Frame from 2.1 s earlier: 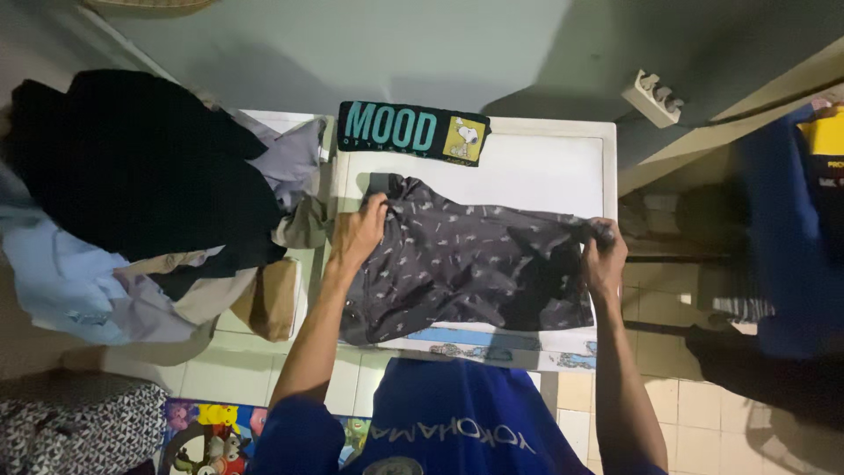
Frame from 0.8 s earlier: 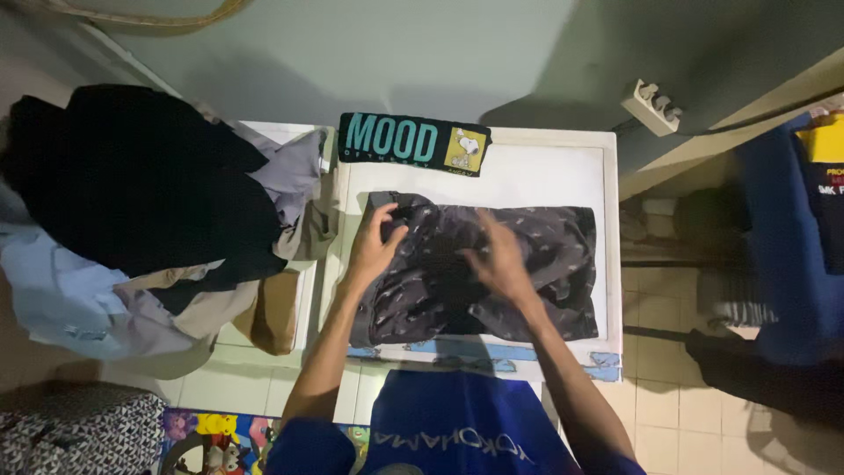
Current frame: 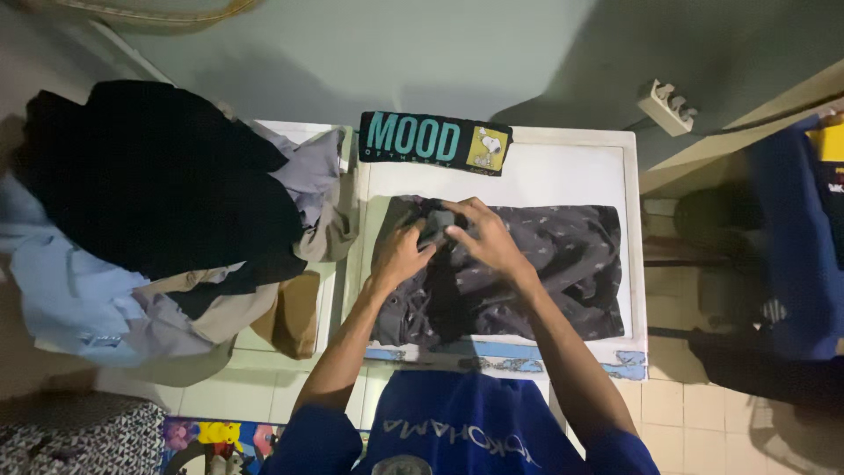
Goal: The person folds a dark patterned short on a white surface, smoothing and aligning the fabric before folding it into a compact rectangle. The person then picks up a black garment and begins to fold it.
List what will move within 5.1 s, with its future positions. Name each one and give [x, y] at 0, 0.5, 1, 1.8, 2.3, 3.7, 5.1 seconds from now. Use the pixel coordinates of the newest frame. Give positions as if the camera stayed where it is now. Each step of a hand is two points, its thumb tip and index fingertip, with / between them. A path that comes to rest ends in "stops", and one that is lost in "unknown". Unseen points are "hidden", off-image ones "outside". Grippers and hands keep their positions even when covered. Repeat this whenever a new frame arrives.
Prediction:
dark grey patterned shorts: [494, 277] [496, 268] [500, 265] [498, 261] [493, 263] [497, 254] [494, 263]
left hand: [438, 243]/[432, 224] [440, 253]/[422, 237] [426, 279]/[406, 248] [425, 304]/[408, 259] [402, 292]/[381, 261] [409, 312]/[379, 277] [447, 293]/[430, 259]
right hand: [451, 227]/[449, 207] [469, 187]/[478, 177] [433, 145]/[441, 136] [434, 135]/[442, 128] [421, 156]/[424, 144] [489, 320]/[493, 284] [557, 307]/[588, 277]

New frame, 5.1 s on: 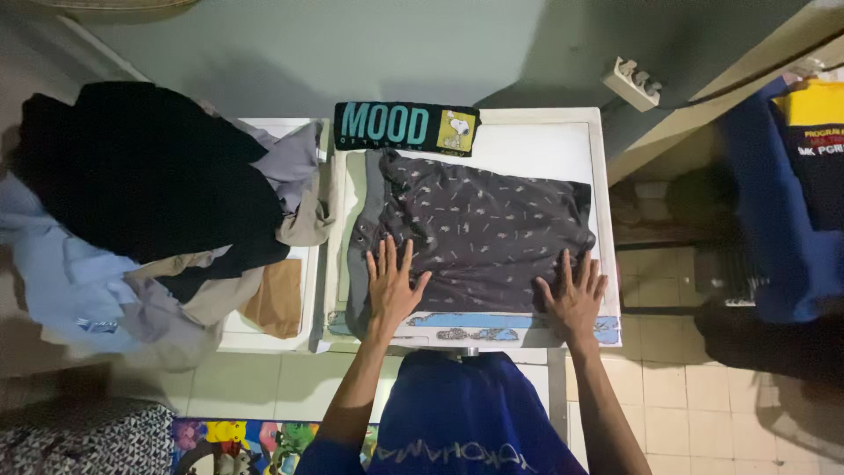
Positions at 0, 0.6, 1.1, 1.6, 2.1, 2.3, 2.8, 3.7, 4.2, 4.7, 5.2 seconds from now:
dark grey patterned shorts: [472, 240] [471, 245] [472, 245] [470, 249] [477, 246] [476, 246] [472, 238] [458, 246] [455, 247] [465, 239] [472, 241]
left hand: [428, 273]/[409, 240] [439, 252]/[427, 221] [452, 241]/[429, 209] [445, 217]/[437, 199] [425, 171]/[416, 162] [425, 170]/[418, 157] [485, 237]/[488, 215] [564, 262]/[574, 242] [567, 240]/[582, 217] [524, 211]/[539, 192] [507, 212]/[499, 184]
right hand: [537, 280]/[566, 248] [538, 269]/[563, 244] [538, 255]/[563, 229] [566, 226]/[571, 211] [571, 176]/[575, 177] [579, 174]/[582, 173] [559, 234]/[566, 219] [559, 281]/[567, 268] [570, 281]/[573, 273] [572, 219]/[566, 197] [526, 220]/[540, 189]

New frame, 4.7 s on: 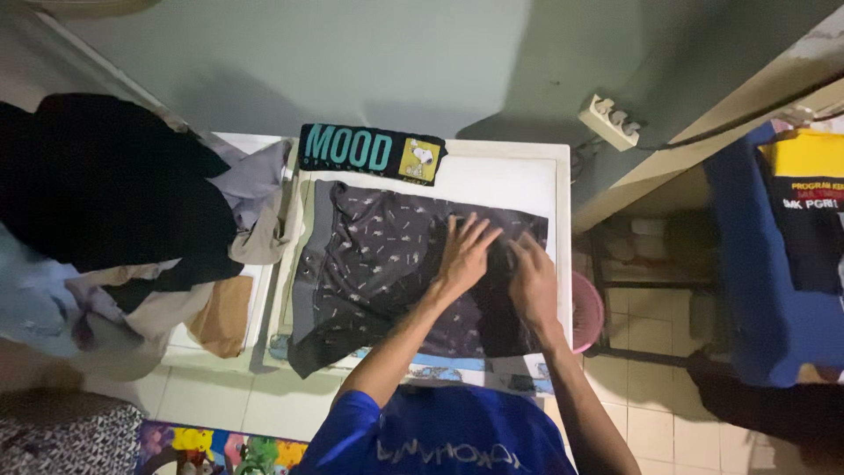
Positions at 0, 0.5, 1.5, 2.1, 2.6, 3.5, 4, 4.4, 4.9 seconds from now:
left hand: [481, 249]/[497, 230] [464, 249]/[458, 220] [386, 222]/[354, 186] [418, 294]/[402, 261] [376, 273]/[361, 240] [372, 335]/[371, 315] [366, 304]/[365, 294] [361, 297]/[363, 283] [366, 295]/[366, 281]
right hand: [520, 263]/[513, 241] [480, 258]/[496, 228] [485, 252]/[505, 223] [470, 290]/[484, 256] [490, 283]/[508, 250] [482, 355]/[479, 333] [493, 321]/[496, 309] [494, 306]/[496, 303] [490, 305]/[491, 297]

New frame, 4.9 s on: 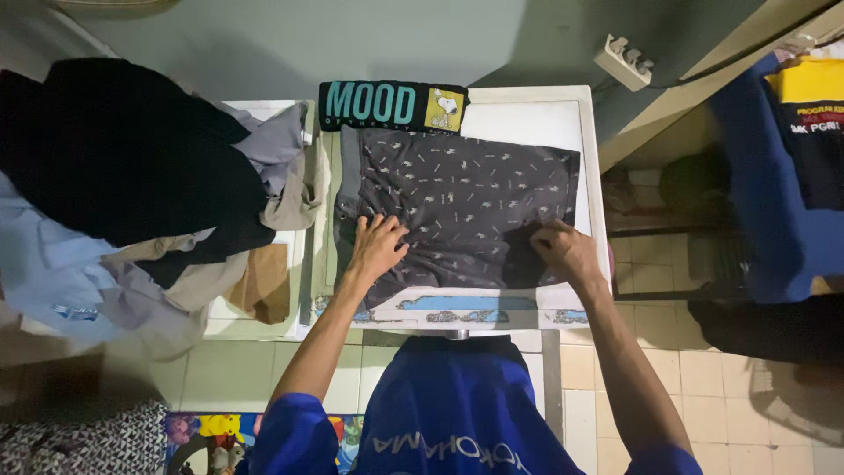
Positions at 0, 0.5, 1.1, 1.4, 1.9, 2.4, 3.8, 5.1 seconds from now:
left hand: [406, 246]/[404, 232] [405, 231]/[401, 225] [404, 220]/[403, 212] [420, 234]/[412, 216] [430, 201]/[425, 194] [416, 223]/[418, 216] [413, 248]/[420, 236] [357, 208]/[346, 217]
right hand: [534, 242]/[534, 235] [540, 229]/[541, 224] [539, 224]/[543, 202] [560, 217]/[564, 202] [573, 193]/[576, 183] [554, 234]/[552, 223] [537, 273]/[539, 261] [508, 271]/[511, 258]

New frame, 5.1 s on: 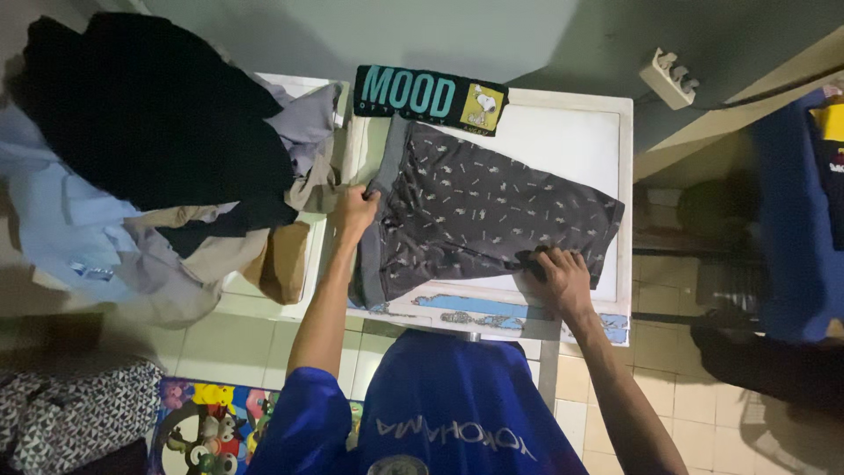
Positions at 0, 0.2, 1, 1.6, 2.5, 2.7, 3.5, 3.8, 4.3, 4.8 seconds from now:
dark grey patterned shorts: [481, 214] [480, 214] [485, 213] [492, 206] [483, 208] [484, 202] [494, 168] [499, 150] [508, 117] [494, 200]
left hand: [380, 191]/[367, 199] [377, 191]/[368, 197] [379, 183]/[372, 173] [395, 192]/[377, 174] [395, 169]/[380, 154] [389, 135]/[376, 124] [395, 94]/[374, 80] [394, 63]/[372, 39] [383, 78]/[355, 70] [384, 228]/[363, 209]
right hand: [529, 273]/[534, 260] [529, 272]/[538, 260] [526, 271]/[543, 258] [572, 297]/[567, 257] [618, 235]/[620, 228] [647, 215]/[644, 208] [661, 187]/[656, 173] [657, 184]/[659, 177] [683, 177]/[683, 176] [600, 272]/[597, 252]

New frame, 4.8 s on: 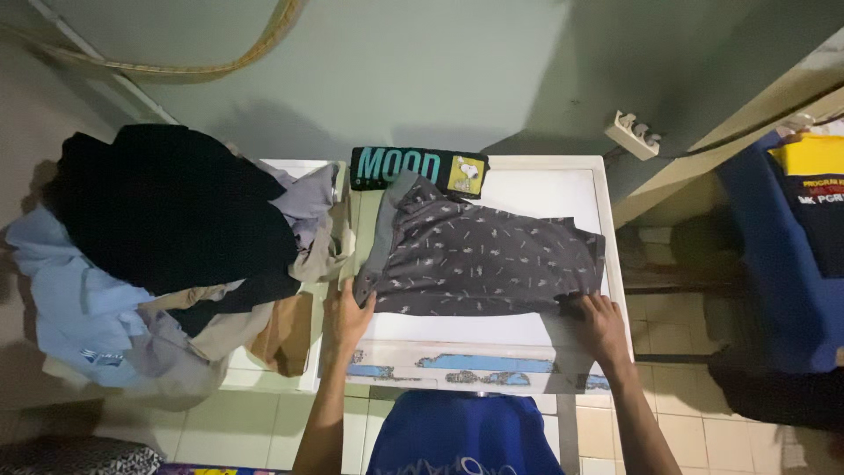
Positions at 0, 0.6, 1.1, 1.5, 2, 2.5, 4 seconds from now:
dark grey patterned shorts: [475, 259] [475, 265] [471, 266] [470, 266] [470, 266] [467, 267] [434, 271]
left hand: [373, 294]/[352, 278] [409, 225]/[405, 205] [419, 213]/[416, 197] [414, 212]/[403, 202] [459, 239]/[447, 211] [442, 249]/[433, 215] [508, 290]/[495, 271]
right hand: [585, 320]/[579, 300] [541, 255]/[548, 247] [528, 224]/[532, 220] [530, 221]/[535, 216] [497, 239]/[510, 214] [531, 245]/[542, 220] [542, 261]/[544, 264]

